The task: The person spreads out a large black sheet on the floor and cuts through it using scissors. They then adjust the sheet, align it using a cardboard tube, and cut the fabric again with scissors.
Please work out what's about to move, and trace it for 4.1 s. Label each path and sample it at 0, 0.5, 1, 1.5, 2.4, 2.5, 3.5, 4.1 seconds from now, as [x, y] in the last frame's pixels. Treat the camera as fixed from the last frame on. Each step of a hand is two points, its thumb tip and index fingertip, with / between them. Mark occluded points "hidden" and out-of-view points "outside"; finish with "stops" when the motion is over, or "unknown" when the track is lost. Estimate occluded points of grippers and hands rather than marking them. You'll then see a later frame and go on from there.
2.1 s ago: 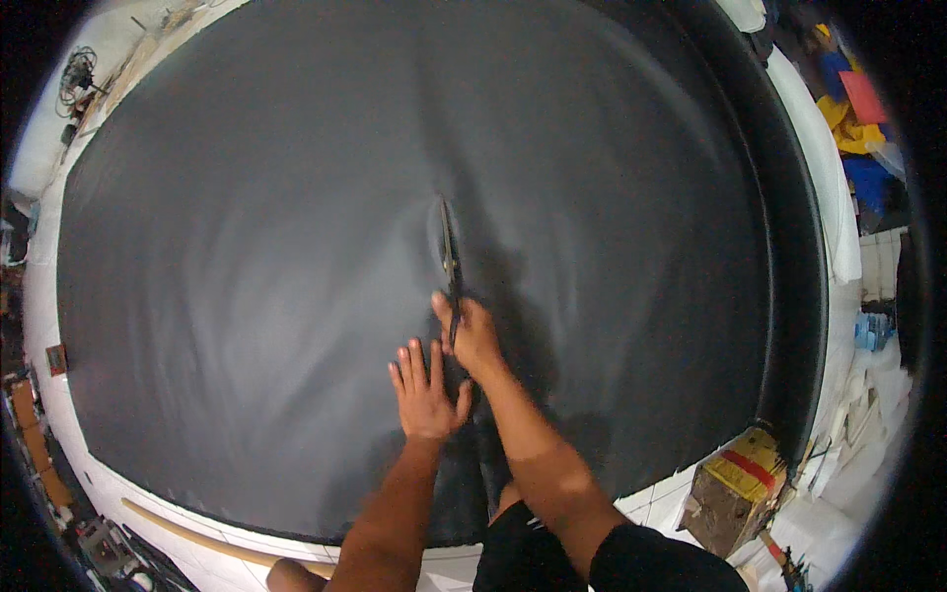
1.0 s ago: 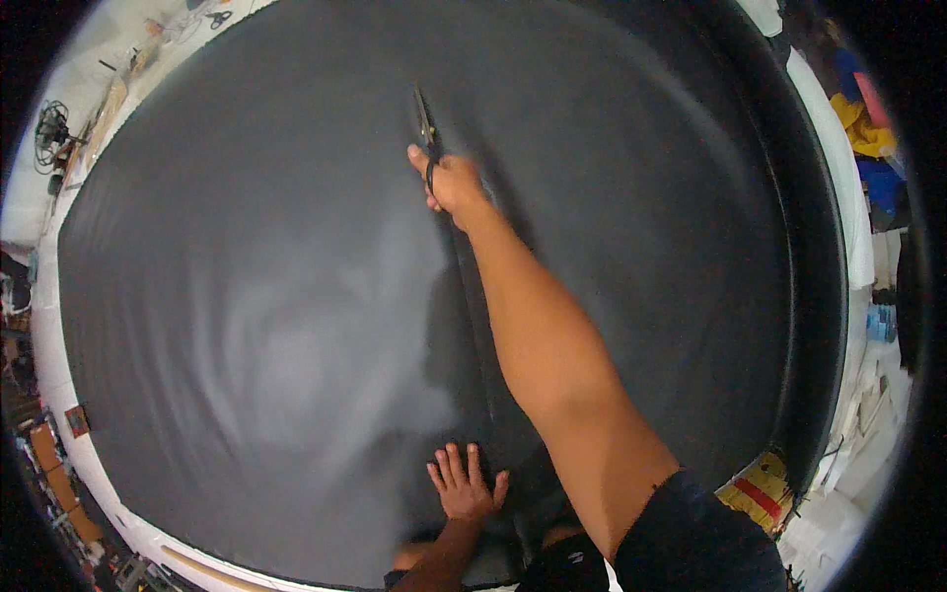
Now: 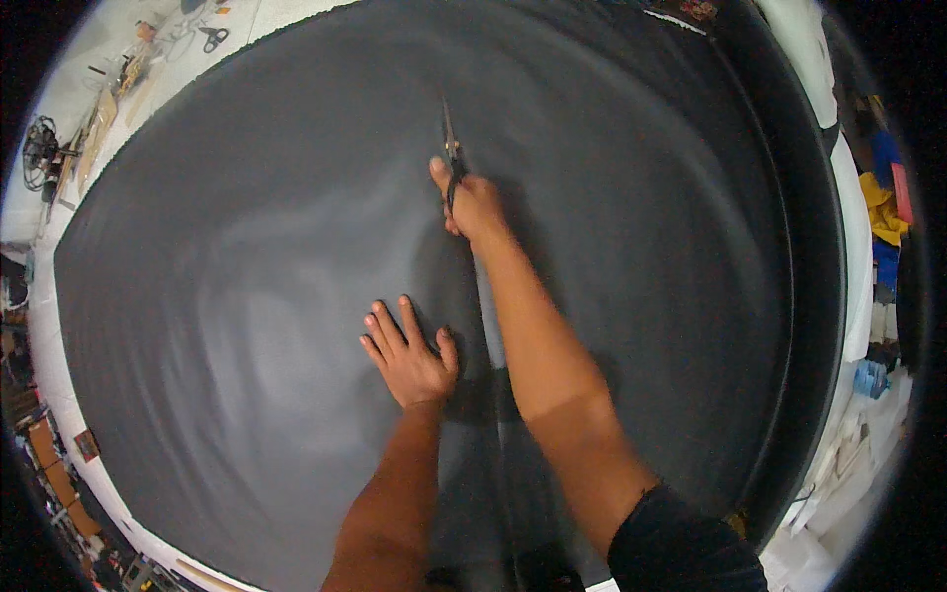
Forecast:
large black-handled scissors: [453, 155] [417, 53] [423, 0] [637, 436] [642, 496] [634, 525] [600, 589] outside
large black fabric sheet: [636, 281] [636, 281] [636, 281] [636, 281] [636, 281] [636, 281] [636, 281] [653, 487]
right hand: [429, 165]/[448, 204] [410, 76]/[424, 108] [416, 25]/[429, 46] [595, 445]/[627, 423] [613, 492]/[629, 471] [615, 517]/[622, 507] [576, 585]/[577, 584] [547, 571]/[554, 558]

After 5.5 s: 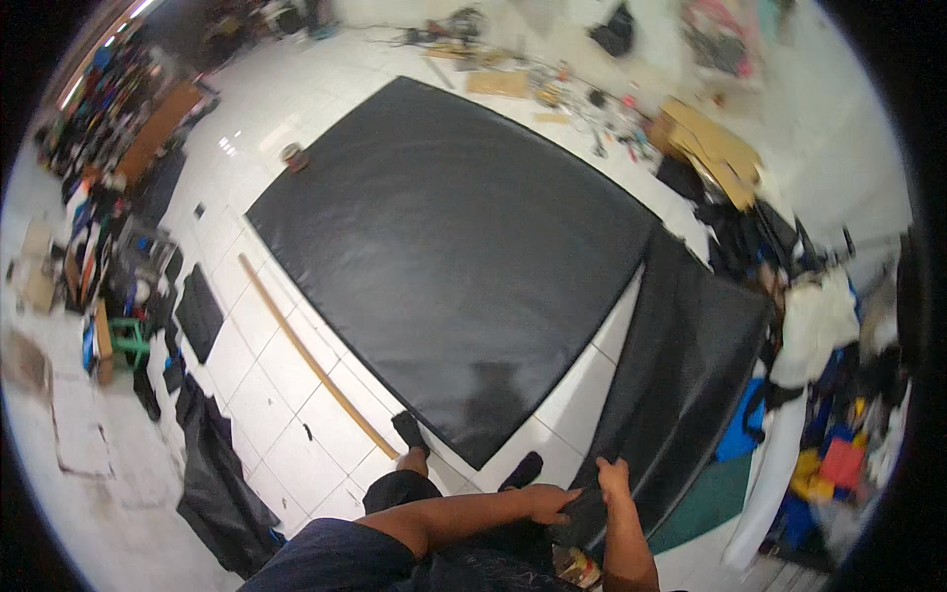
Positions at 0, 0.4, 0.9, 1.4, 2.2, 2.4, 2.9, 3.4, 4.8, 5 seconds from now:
large black fabric sheet: [684, 370] [651, 338] [544, 235] [427, 144] [316, 124] [308, 129] [310, 127] [295, 130] [319, 152] [321, 152]
left hand: [561, 514]/[572, 489] [262, 469]/[259, 473] [218, 431]/[223, 437] [174, 415]/[178, 419] [149, 194]/[152, 189] [175, 158]/[177, 160] [247, 66]/[250, 66] [260, 87]/[263, 88] [355, 112]/[363, 110] [351, 122]/[358, 122]
right hand: [598, 456]/[611, 458] [613, 399]/[620, 401] [512, 292]/[519, 300] [394, 157]/[401, 167] [281, 162]/[287, 169] [258, 161]/[260, 169] [234, 159]/[238, 165] [227, 155]/[230, 158] [257, 195]/[256, 195] [247, 205]/[248, 206]

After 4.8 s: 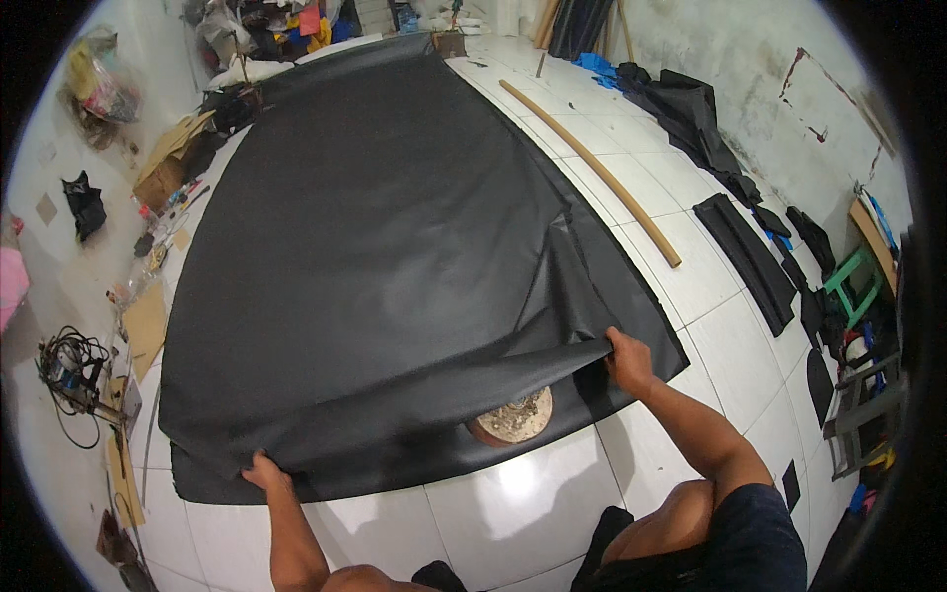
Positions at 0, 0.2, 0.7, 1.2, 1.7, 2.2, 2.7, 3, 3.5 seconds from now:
large black fabric sheet: [377, 244] [373, 239] [371, 246] [410, 243] [435, 282] [451, 278] [441, 212] [453, 260] [463, 292]
rusty red round can: [512, 416] [512, 416] [512, 416] [508, 423] [553, 511] [560, 525] stops
left hand: [260, 447]/[250, 456] [289, 450]/[286, 459] [313, 442]/[321, 441] [344, 436]/[358, 441] [352, 456]/[356, 458] [322, 444]/[328, 440] [232, 398]/[216, 398] [250, 453]/[240, 448] [286, 481]/[292, 479]
right hand: [610, 352]/[611, 340] [636, 318]/[634, 314] [589, 388]/[600, 358] [511, 415]/[514, 394] [549, 522]/[552, 498] [612, 382]/[621, 410] [651, 265]/[650, 267] [691, 306]/[681, 302] [649, 366]/[648, 379]

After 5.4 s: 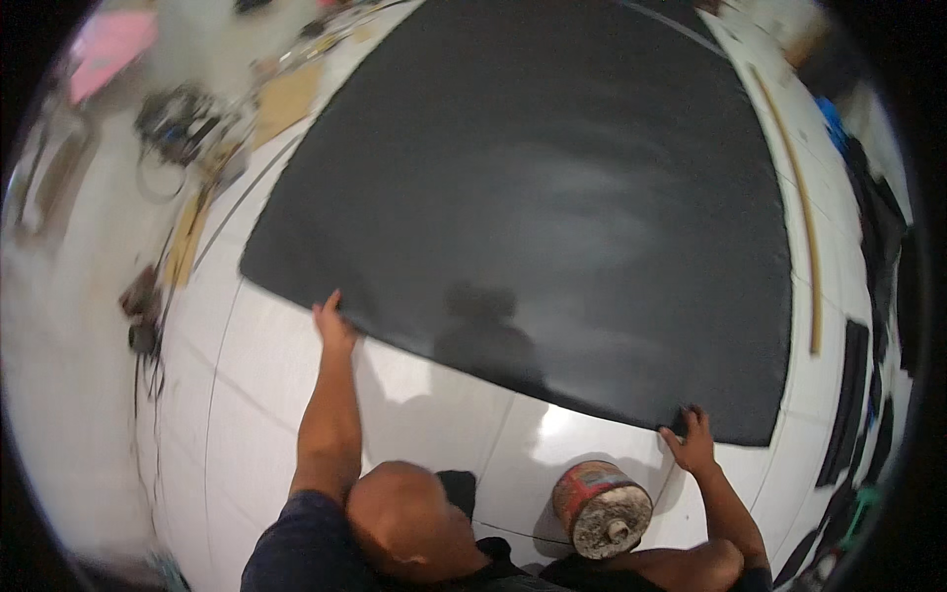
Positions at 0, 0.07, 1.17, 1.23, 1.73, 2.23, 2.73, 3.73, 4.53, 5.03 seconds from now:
large black fabric sheet: [540, 200] [521, 210] [462, 215] [462, 218] [461, 226] [489, 252] [565, 268] [524, 96] stops
rusty red round can: [602, 511] [602, 511] [602, 511] [602, 511] [602, 511] [602, 511] [602, 511] [675, 407] [663, 363] [663, 363]
left hand: [337, 292]/[328, 289] [324, 284]/[312, 280] [273, 292]/[256, 281] [275, 288]/[259, 272] [274, 283]/[260, 287] [349, 311]/[343, 288] [427, 364]/[431, 339] [424, 364]/[425, 336] [731, 477]/[711, 458] [569, 376]/[480, 372]
right hand: [666, 434]/[687, 413] [667, 432]/[688, 410] [668, 440]/[695, 410] [669, 440]/[696, 408] [671, 436]/[701, 411] [668, 440]/[692, 406] [660, 435]/[672, 411] [667, 415]/[688, 409] [726, 509]/[737, 493] unknown

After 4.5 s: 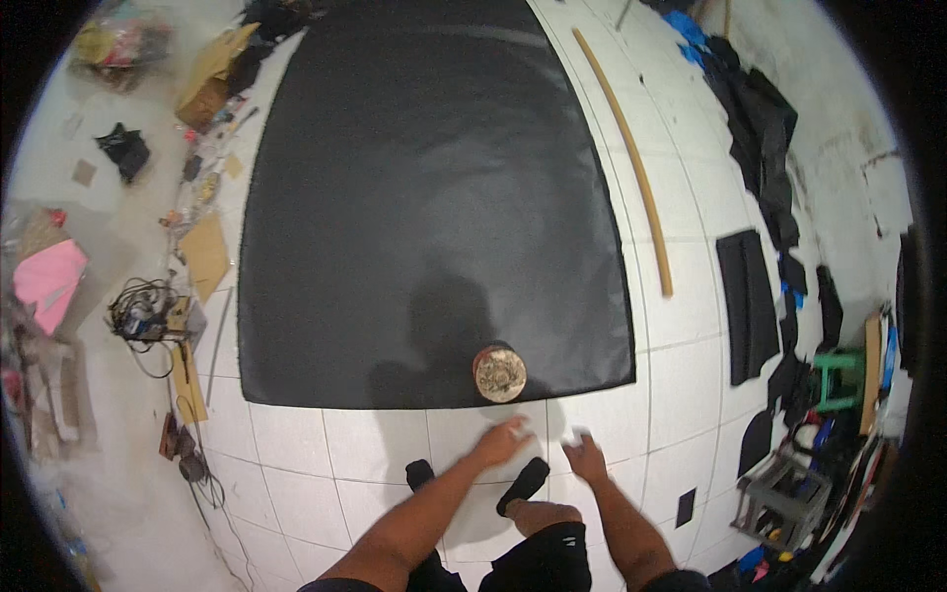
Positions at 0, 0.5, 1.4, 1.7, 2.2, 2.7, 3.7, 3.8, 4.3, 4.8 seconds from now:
left hand: [531, 437]/[526, 424] [368, 443]/[352, 445] [633, 29]/[615, 37] [634, 38]/[620, 47] [608, 33]/[604, 42] outside outside outside outside outside
right hand: [563, 447]/[578, 433] [689, 544]/[688, 554] [791, 277]/[790, 286] [786, 195]/[787, 199] [695, 3]/[695, 5] outside [546, 5]/[550, 3] [547, 6]/[550, 4] outside outside

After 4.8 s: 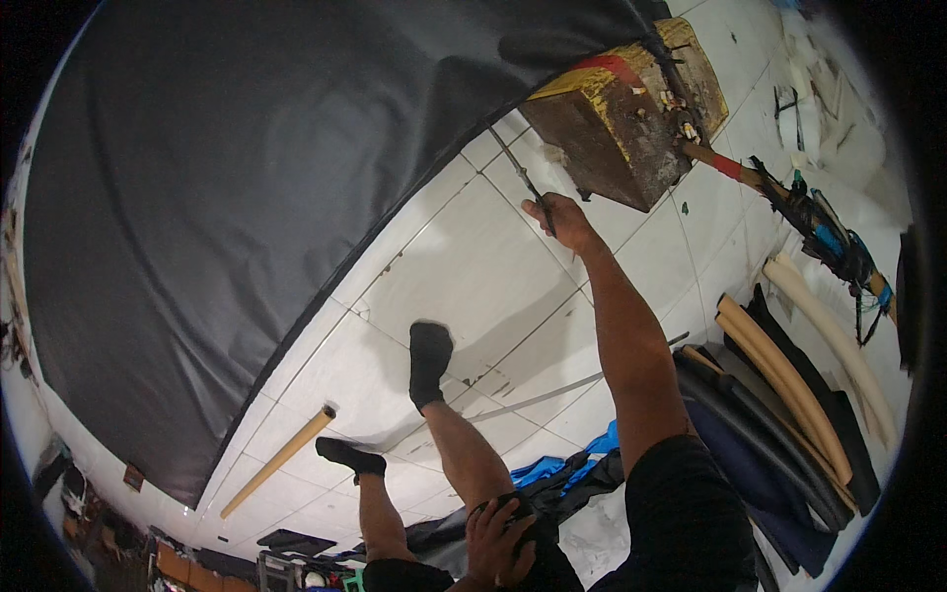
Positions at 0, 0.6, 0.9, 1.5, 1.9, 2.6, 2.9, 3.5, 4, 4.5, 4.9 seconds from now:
large black-handled scissors: [525, 179] [494, 237] [478, 219] [432, 265] [426, 321] [337, 396] [314, 426] [299, 441] [286, 450] [284, 436] [323, 437]
left hand: [532, 544]/[535, 519] [527, 547]/[528, 522] [528, 549]/[529, 525] [531, 548]/[532, 525] [522, 551]/[519, 530] [323, 476]/[324, 472] [295, 472]/[307, 472] [243, 399]/[248, 399] [249, 405]/[251, 400] [244, 406]/[248, 408] [233, 417]/[234, 416]
right hand: [523, 206]/[544, 219] [494, 261]/[518, 271] [480, 246]/[508, 254] [438, 286]/[465, 292] [437, 342]/[462, 344] [358, 403]/[380, 407] [341, 434]/[359, 435] [322, 449]/[342, 447] [307, 454]/[324, 455] [307, 443]/[322, 443] [348, 451]/[364, 447]

